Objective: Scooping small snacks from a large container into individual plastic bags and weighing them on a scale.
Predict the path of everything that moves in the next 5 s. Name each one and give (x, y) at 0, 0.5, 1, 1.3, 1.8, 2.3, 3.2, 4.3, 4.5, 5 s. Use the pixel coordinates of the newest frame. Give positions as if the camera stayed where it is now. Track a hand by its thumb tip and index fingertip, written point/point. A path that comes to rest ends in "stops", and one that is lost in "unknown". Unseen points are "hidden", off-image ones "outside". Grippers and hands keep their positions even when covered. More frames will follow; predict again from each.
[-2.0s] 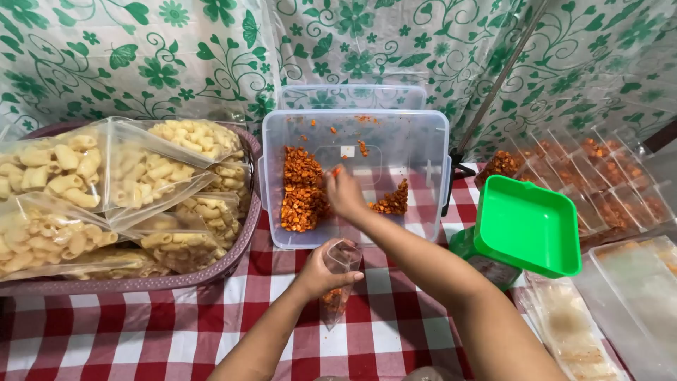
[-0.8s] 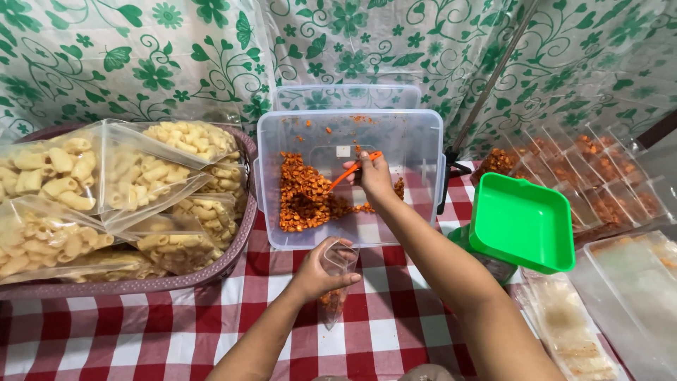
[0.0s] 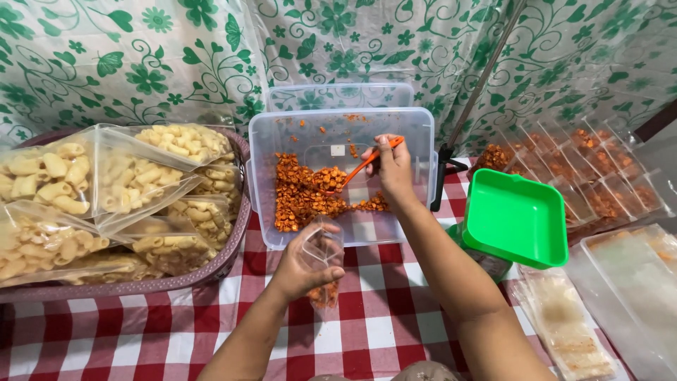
orange plastic scoop: (355, 171) (389, 157) (412, 136) (389, 135) (361, 137) (381, 152) (370, 196) (315, 191) (319, 189) (335, 178)
small clear bag of orange snacks: (323, 267) (311, 210) (343, 188) (346, 180) (336, 176) (318, 179) (322, 279) (322, 280) (326, 287) (318, 283)
left hand: (344, 276)/(337, 231) (345, 211)/(317, 169) (367, 191)/(336, 161) (375, 188)/(347, 160) (365, 181)/(342, 155) (340, 167)/(315, 144) (347, 282)/(342, 245) (339, 267)/(333, 238) (344, 272)/(338, 242) (338, 275)/(333, 240)
right hand: (383, 137)/(378, 138) (425, 116)/(419, 116) (449, 102)/(445, 98) (407, 116)/(402, 110) (360, 168)/(349, 166) (394, 160)/(383, 152) (334, 195)/(335, 192) (325, 164)/(321, 168) (331, 160)/(325, 164) (357, 144)/(352, 145)

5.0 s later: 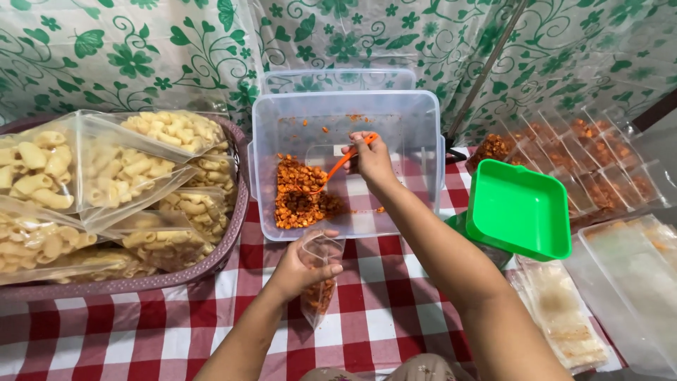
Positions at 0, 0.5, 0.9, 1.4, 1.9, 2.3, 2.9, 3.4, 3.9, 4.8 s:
orange plastic scoop: (334, 170) (369, 152) (418, 119) (386, 120) (383, 106) (354, 181) (309, 181) (305, 176) (312, 180) (370, 154)
small clear bag of orange snacks: (319, 279) (308, 208) (330, 170) (342, 169) (322, 165) (312, 259) (317, 270) (311, 267) (313, 271) (306, 209)
left hand: (340, 272)/(334, 235) (340, 226)/(315, 161) (361, 172)/(325, 133) (374, 169)/(342, 142) (354, 154)/(318, 122) (331, 279)/(327, 216) (340, 283)/(317, 239) (334, 278)/(311, 242) (337, 282)/(317, 241) (337, 210)/(301, 151)
right hand: (358, 136)/(352, 137) (403, 106)/(397, 102) (464, 79)/(463, 71) (402, 119)/(396, 106) (395, 155)/(377, 148) (347, 159)/(344, 152) (320, 172)/(317, 179) (309, 160)/(300, 175) (333, 152)/(326, 157) (407, 101)/(403, 99)

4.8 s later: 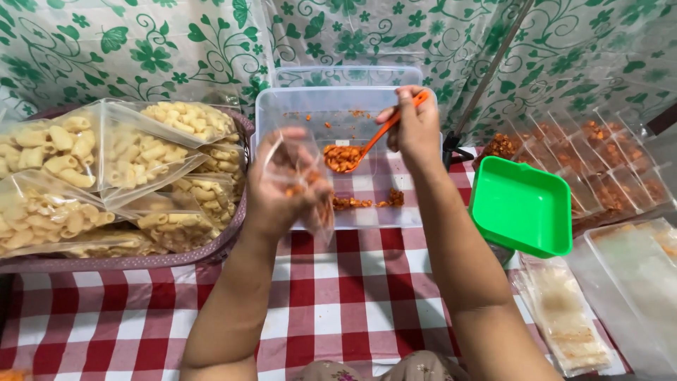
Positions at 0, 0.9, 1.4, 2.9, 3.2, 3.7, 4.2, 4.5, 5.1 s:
orange plastic scoop: (370, 144) (381, 108) (359, 117) (327, 203) (300, 176) (302, 188) (303, 195) stops
small clear bag of orange snacks: (303, 188) (344, 162) (338, 154) (286, 209) (276, 261) (286, 278) (367, 266) (404, 270) (410, 281)
left hand: (331, 189)/(300, 134) (374, 168)/(341, 135) (369, 157)/(342, 131) (331, 232)/(293, 179) (304, 281)/(277, 234) (319, 298)/(295, 257) (391, 288)/(363, 252) (424, 296)/(392, 242) (415, 278)/(411, 260)
right hand: (408, 92)/(404, 90) (399, 98)/(394, 95) (360, 160)/(347, 166) (326, 209)/(321, 203) (304, 211)/(293, 201) (295, 223)/(292, 197) (384, 320)/(378, 252) (410, 290)/(411, 252) (410, 283)/(410, 263)

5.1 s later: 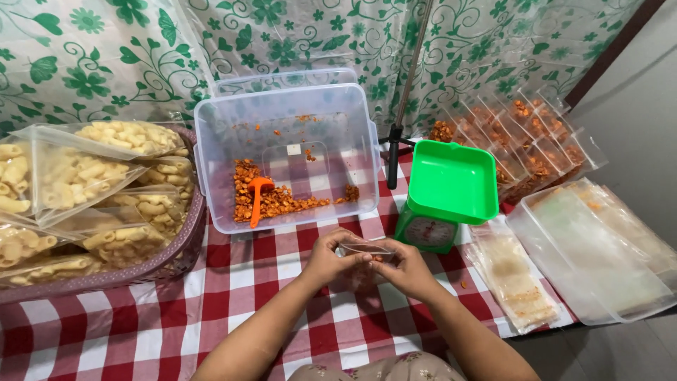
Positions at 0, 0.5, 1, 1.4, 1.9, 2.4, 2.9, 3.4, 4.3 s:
small clear bag of orange snacks: (365, 265) (426, 227) (462, 161) (466, 161) (466, 161) (484, 163) (365, 273) (369, 273) (370, 277)
left hand: (370, 261)/(365, 245) (365, 267)/(362, 232) (353, 259)/(354, 252) (354, 264)/(354, 257) (358, 261)/(359, 252) (355, 260)/(355, 250) (362, 274)/(358, 253) (365, 263)/(366, 260) (367, 263)/(367, 263)
right hand: (364, 266)/(362, 247) (436, 216)/(439, 204) (478, 146)/(482, 134) (489, 165)/(521, 136) (479, 156)/(514, 125) (523, 152)/(523, 133) (368, 267)/(362, 253) (373, 263)/(375, 249) (373, 266)/(380, 251)

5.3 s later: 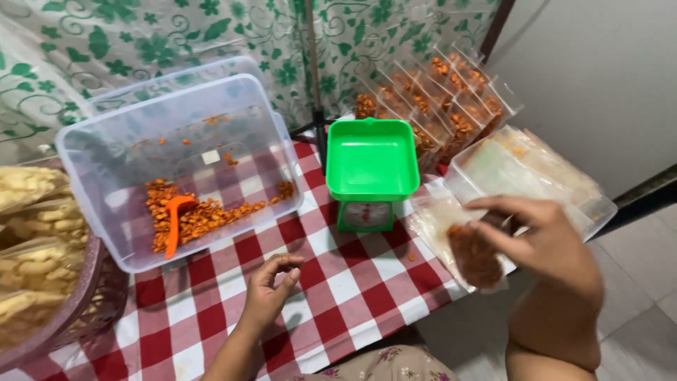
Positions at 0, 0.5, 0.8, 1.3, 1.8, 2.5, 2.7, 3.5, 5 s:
small clear bag of orange snacks: (474, 251) (425, 51) (359, 74) (363, 108) stops
small empty clear plastic bag: hidden hidden hidden hidden hidden (454, 244) (454, 244) (454, 238) (469, 235)
left hand: (297, 271)/(302, 262) (298, 265)/(302, 256) (296, 268)/(300, 261) (289, 263)/(294, 257) (340, 289)/(340, 276) (405, 293)/(406, 277) (400, 290)/(401, 275) (420, 237)/(412, 233) (435, 240)/(431, 229)
right hand: (472, 229)/(466, 214) outside (375, 48)/(371, 28) (365, 103)/(370, 80) (466, 224)/(469, 196) (468, 234)/(455, 219) (492, 225)/(481, 203) (479, 247)/(470, 222) (500, 232)/(475, 219)

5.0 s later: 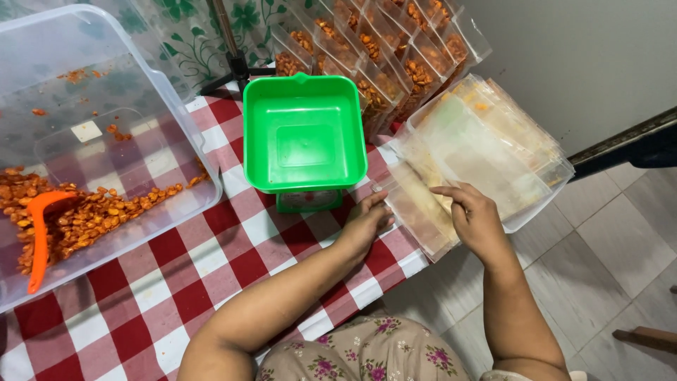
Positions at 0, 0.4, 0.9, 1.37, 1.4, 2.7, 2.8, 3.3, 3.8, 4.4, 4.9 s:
small empty clear plastic bag: (425, 206) (424, 205) (423, 205) (295, 299) (285, 305) (105, 351) (108, 339) (131, 319) (148, 321) (172, 310) (173, 310)
left hand: (389, 208)/(385, 194) (388, 210)/(384, 194) (384, 217)/(376, 199) (307, 340)/(245, 260) (292, 349)/(218, 263) (191, 334)/(138, 290) (188, 319)/(147, 287) (202, 310)/(177, 278) (192, 301)/(148, 282) (185, 299)/(154, 281) (169, 294)/(139, 290)
right hand: (457, 202)/(432, 188) (438, 207)/(433, 200) (457, 218)/(450, 211) (339, 307)/(347, 306) (325, 314)/(334, 315) (166, 347)/(142, 348) (179, 335)/(156, 337) (187, 317)/(172, 308) (174, 348)/(158, 305) (193, 338)/(170, 296) (195, 335)/(172, 292)

